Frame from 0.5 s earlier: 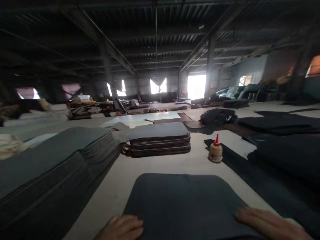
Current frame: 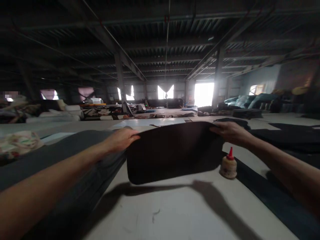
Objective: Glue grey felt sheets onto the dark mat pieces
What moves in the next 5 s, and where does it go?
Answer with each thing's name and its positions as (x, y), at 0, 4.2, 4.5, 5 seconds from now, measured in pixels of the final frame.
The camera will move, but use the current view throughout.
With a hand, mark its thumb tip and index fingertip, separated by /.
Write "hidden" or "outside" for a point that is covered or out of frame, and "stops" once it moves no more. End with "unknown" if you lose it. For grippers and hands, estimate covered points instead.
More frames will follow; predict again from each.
dark mat with grey felt backing: (174, 151) (168, 138) stops
black rounded mat piece: hidden (273, 227) (216, 225) (191, 219)
left hand: (140, 137)/(140, 139) (217, 206)/(210, 201) (173, 192)/(171, 188) (153, 190)/(147, 181)

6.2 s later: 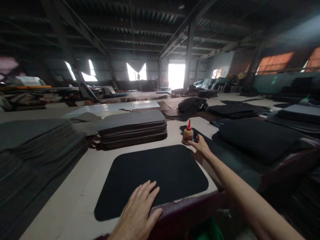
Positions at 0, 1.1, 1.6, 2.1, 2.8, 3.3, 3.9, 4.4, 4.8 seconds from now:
glue bottle with red nozzle: (188, 135) (139, 179) (121, 189) (113, 178) (122, 150) (136, 143) (176, 137) (189, 141) (201, 145)
left hand: (156, 209)/(158, 189) (169, 232)/(160, 191) (168, 230)/(158, 185) (168, 229)/(160, 190) (167, 226)/(160, 189) (167, 225)/(161, 190) (168, 228)/(162, 190) (166, 225)/(162, 190) (167, 224)/(162, 190)
right hand: (188, 141)/(194, 136) (140, 175)/(144, 165) (121, 187)/(125, 176) (115, 177)/(114, 169) (124, 147)/(124, 144) (137, 140)/(137, 137) (177, 135)/(176, 132) unknown

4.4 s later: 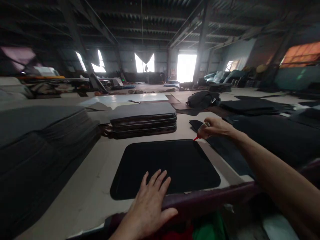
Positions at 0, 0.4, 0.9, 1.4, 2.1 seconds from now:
glue bottle with red nozzle: (201, 135) (214, 139) (241, 168) (225, 174) (164, 171)
left hand: (176, 212)/(172, 180) (177, 211)/(172, 180) (174, 207)/(171, 179) (174, 208)/(171, 179) (108, 186)/(117, 176)

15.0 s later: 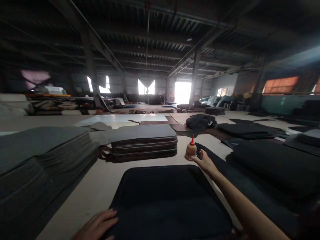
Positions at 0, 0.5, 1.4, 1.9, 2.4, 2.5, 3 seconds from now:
glue bottle with red nozzle: (191, 150) (191, 149) (166, 194) (138, 213) (123, 211) (119, 210) (114, 208)
right hand: (192, 156)/(199, 149) (187, 153)/(191, 150) (168, 197)/(171, 183) (145, 205)/(147, 198) (128, 203)/(132, 199) (124, 202)/(129, 198) (121, 198)/(125, 196)

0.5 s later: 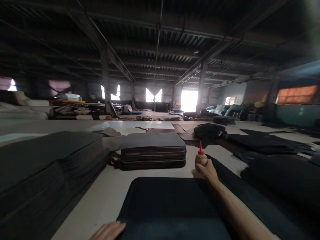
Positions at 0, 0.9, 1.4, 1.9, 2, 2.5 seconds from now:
glue bottle with red nozzle: (201, 160) (178, 209) (149, 228) (135, 223) (131, 222) (127, 220)
right hand: (197, 164)/(201, 161) (180, 213)/(182, 197) (156, 220)/(157, 212) (139, 216)/(142, 211) (135, 214)/(139, 210) (132, 209)/(136, 207)

